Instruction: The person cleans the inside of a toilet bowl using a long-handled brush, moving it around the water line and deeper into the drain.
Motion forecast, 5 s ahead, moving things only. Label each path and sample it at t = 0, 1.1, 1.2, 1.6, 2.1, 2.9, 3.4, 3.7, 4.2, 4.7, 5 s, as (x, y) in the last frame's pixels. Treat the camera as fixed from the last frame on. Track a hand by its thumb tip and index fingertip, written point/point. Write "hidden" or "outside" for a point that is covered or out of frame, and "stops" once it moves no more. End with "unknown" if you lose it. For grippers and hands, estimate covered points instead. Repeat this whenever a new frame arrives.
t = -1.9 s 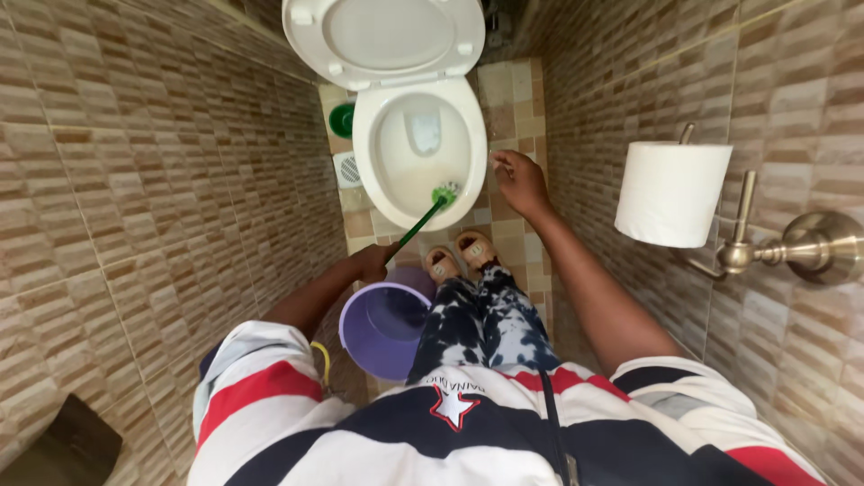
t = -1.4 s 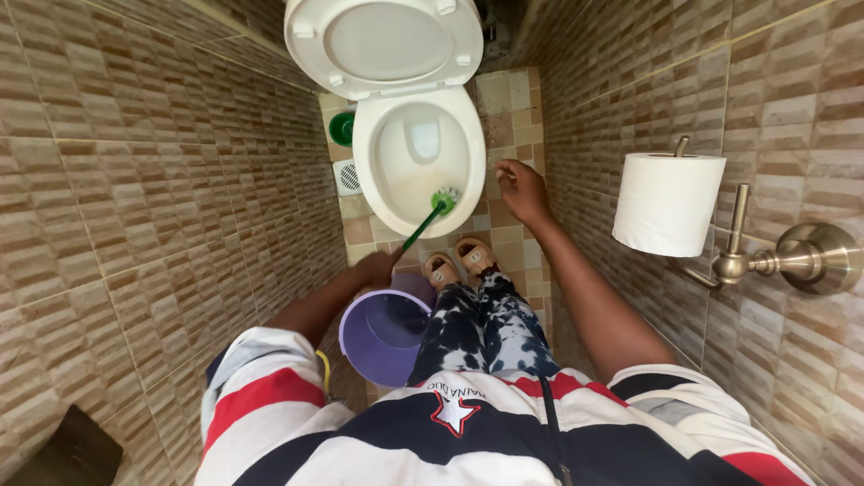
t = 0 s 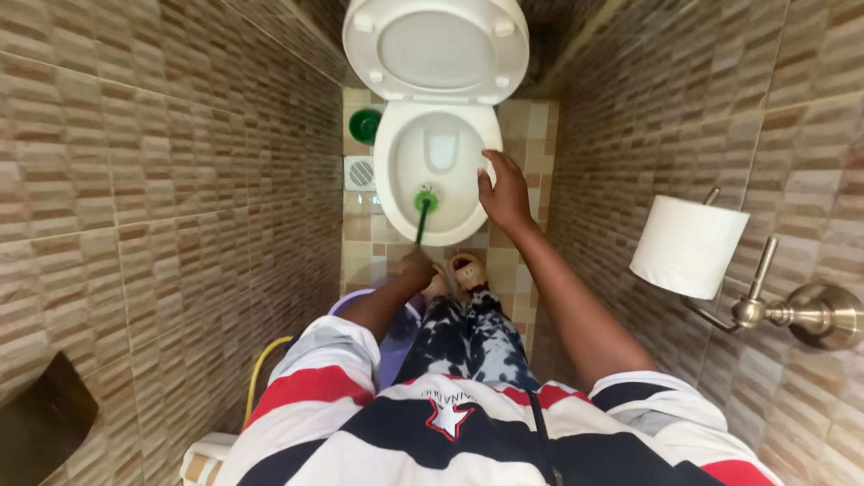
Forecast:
green long-handled toilet brush: (423, 220) (391, 180) (392, 172) (402, 178) (429, 157) (409, 218) (408, 205) (394, 187) (416, 216) (397, 205) (385, 194)
left hand: (428, 258)/(424, 243) (421, 239)/(408, 224) (424, 233)/(412, 219) (428, 229)/(419, 215) (436, 188)/(434, 184) (406, 260)/(396, 242) (403, 236)/(395, 226) (392, 220)/(388, 211) (410, 251)/(407, 246) (402, 244)/(398, 238) (392, 239)/(386, 227)
right hand: (480, 167)/(484, 148) (471, 189)/(471, 173) (473, 190)/(472, 175) (472, 191)/(472, 177) (477, 187)/(478, 174) (483, 183)/(483, 168) (474, 190)/(472, 175) (472, 195)/(470, 181) (471, 198)/(469, 184) stops

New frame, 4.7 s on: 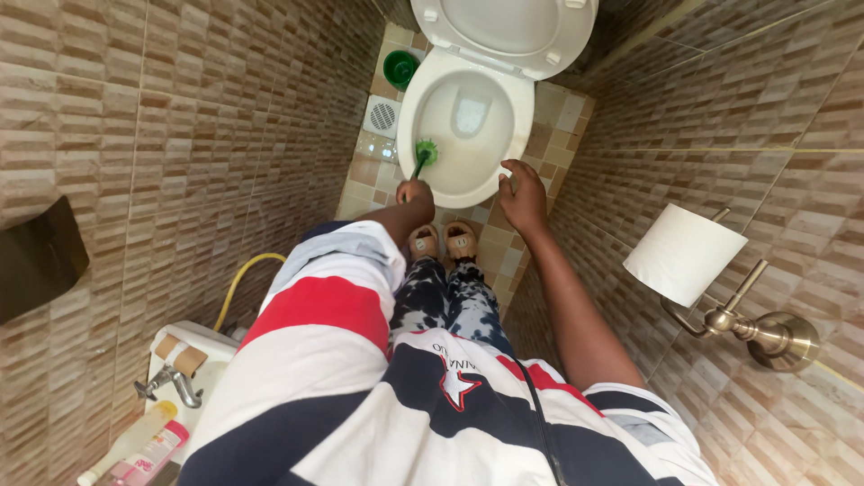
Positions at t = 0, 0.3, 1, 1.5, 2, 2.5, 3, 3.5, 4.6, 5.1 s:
green long-handled toilet brush: (420, 165) (411, 150) (421, 187) (414, 143) (410, 158) (425, 205) (481, 184) (483, 129) (426, 179) (454, 134)
left hand: (413, 205)/(411, 197) (406, 196)/(403, 184) (399, 210)/(397, 205) (385, 173)/(384, 167) (386, 203)/(384, 195) (417, 245)/(417, 237) (463, 224)/(464, 216) (471, 164)/(468, 156) (431, 204)/(437, 205) (460, 169)/(460, 173)
right hand: (502, 177)/(504, 163) (505, 178)/(507, 165) (506, 195)/(508, 180) (521, 211)/(524, 195) (525, 213)/(527, 196) (532, 212)/(532, 193) (524, 218)/(526, 202) (509, 197)/(511, 184) (512, 197)/(514, 182) (521, 215)/(523, 200)

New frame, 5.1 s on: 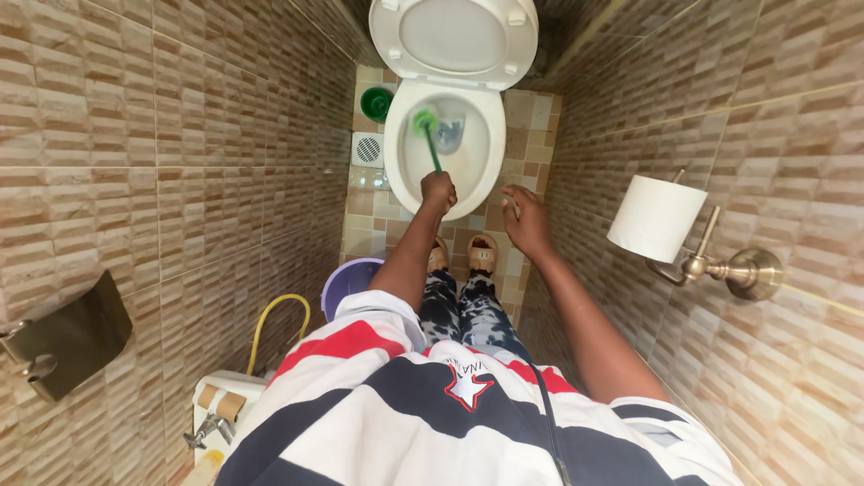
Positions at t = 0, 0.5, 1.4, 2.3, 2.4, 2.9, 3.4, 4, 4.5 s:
green long-handled toilet brush: (432, 146) (446, 136) (404, 215) (403, 176) (418, 202) (437, 149) (446, 148) (397, 165) (398, 179)
left hand: (445, 176)/(445, 180) (454, 179)/(453, 170) (384, 253)/(384, 242) (389, 205)/(386, 202) (399, 214)/(395, 214) (428, 181)/(425, 176) (442, 173)/(440, 172) (390, 197)/(390, 198) (388, 201)/(385, 197)
right hand: (505, 204)/(505, 190) (505, 209)/(505, 195) (497, 203)/(495, 189) (502, 211)/(498, 197) (502, 215)/(498, 198) (491, 199)/(486, 184) (485, 186)/(482, 177) (485, 192)/(482, 178) (489, 200)/(486, 186)

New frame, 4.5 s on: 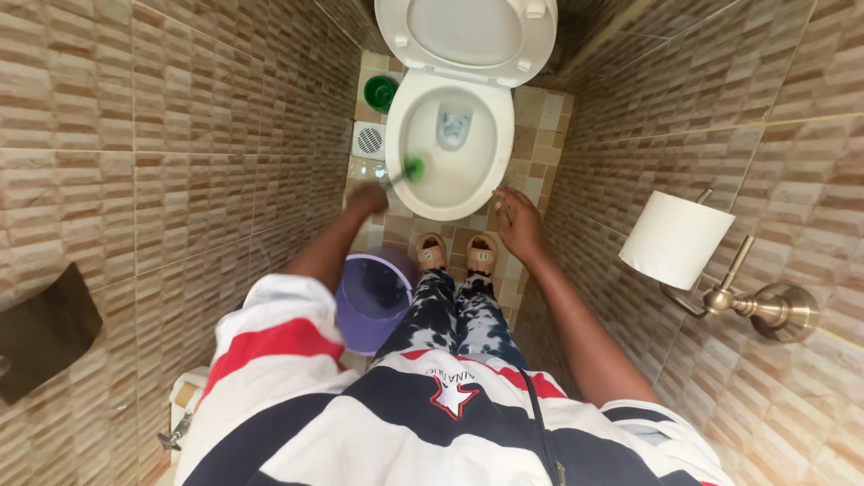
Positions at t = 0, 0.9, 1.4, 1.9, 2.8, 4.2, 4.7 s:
green long-handled toilet brush: (400, 178) (419, 183) (421, 174) (451, 186) (411, 192) (441, 193) (421, 181)
left hand: (388, 202)/(385, 197) (414, 221)/(411, 216) (425, 214)/(423, 208) (437, 212)/(436, 204) (407, 228)/(404, 218) (423, 224)/(420, 215) (418, 215)/(415, 212)
right hand: (498, 206)/(495, 191) (503, 210)/(498, 196) (499, 210)/(493, 196) (492, 213)/(486, 199) (487, 215)/(483, 203) (489, 212)/(484, 199) (466, 186)/(464, 167)

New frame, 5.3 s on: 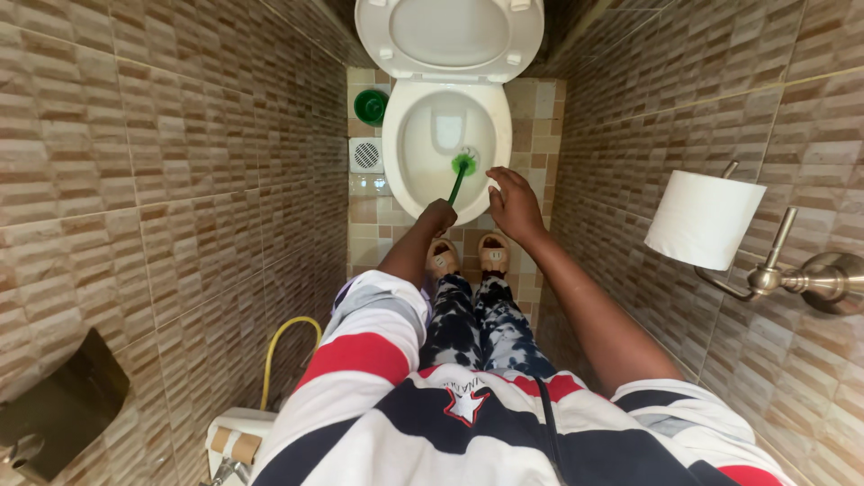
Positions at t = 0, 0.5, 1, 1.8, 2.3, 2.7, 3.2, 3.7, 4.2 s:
green long-handled toilet brush: (458, 181) (431, 178) (400, 142) (431, 193) (436, 195) (443, 149) (444, 141) (474, 156) (465, 167)
left hand: (425, 201)/(423, 200) (418, 206)/(414, 203) (393, 196)/(384, 168) (429, 198)/(433, 193) (444, 213)/(441, 211) (442, 181)/(439, 179) (443, 170)/(443, 175) (463, 208)/(462, 188) (459, 223)/(454, 201)
right hand: (489, 188)/(486, 172) (505, 189)/(501, 171) (509, 191)/(503, 175) (509, 191)/(502, 171) (508, 190)/(503, 171) (504, 193)/(498, 176) (506, 199)/(501, 183) (502, 198)/(497, 182) (499, 205)/(495, 191)

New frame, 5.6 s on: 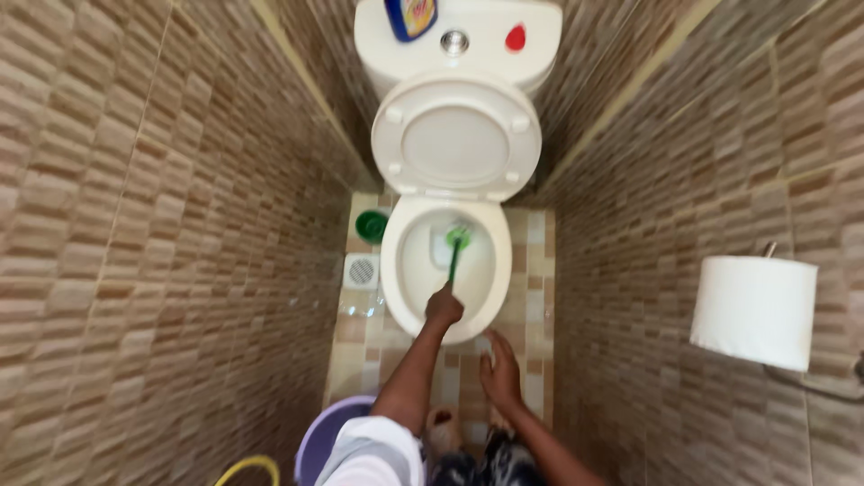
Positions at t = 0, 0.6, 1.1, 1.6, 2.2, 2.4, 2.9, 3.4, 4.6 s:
green long-handled toilet brush: (454, 261) (449, 252) (466, 270) (467, 265) (466, 263) (443, 287) (438, 258) (470, 286) (436, 263)
left hand: (456, 306)/(450, 285) (458, 277)/(459, 277) (462, 328)/(459, 304) (459, 316)/(457, 290) (454, 320)/(455, 290) (434, 339)/(433, 311) (443, 280)/(441, 280) (476, 342)/(464, 318) (442, 308)/(430, 289)
right hand: (485, 349)/(487, 327) (495, 349)/(498, 326) (497, 354)/(500, 329) (497, 358)/(498, 332) (502, 346)/(506, 321) (507, 348)/(509, 324) (517, 348)/(521, 322) (523, 355)/(526, 329) (524, 360)/(524, 332)

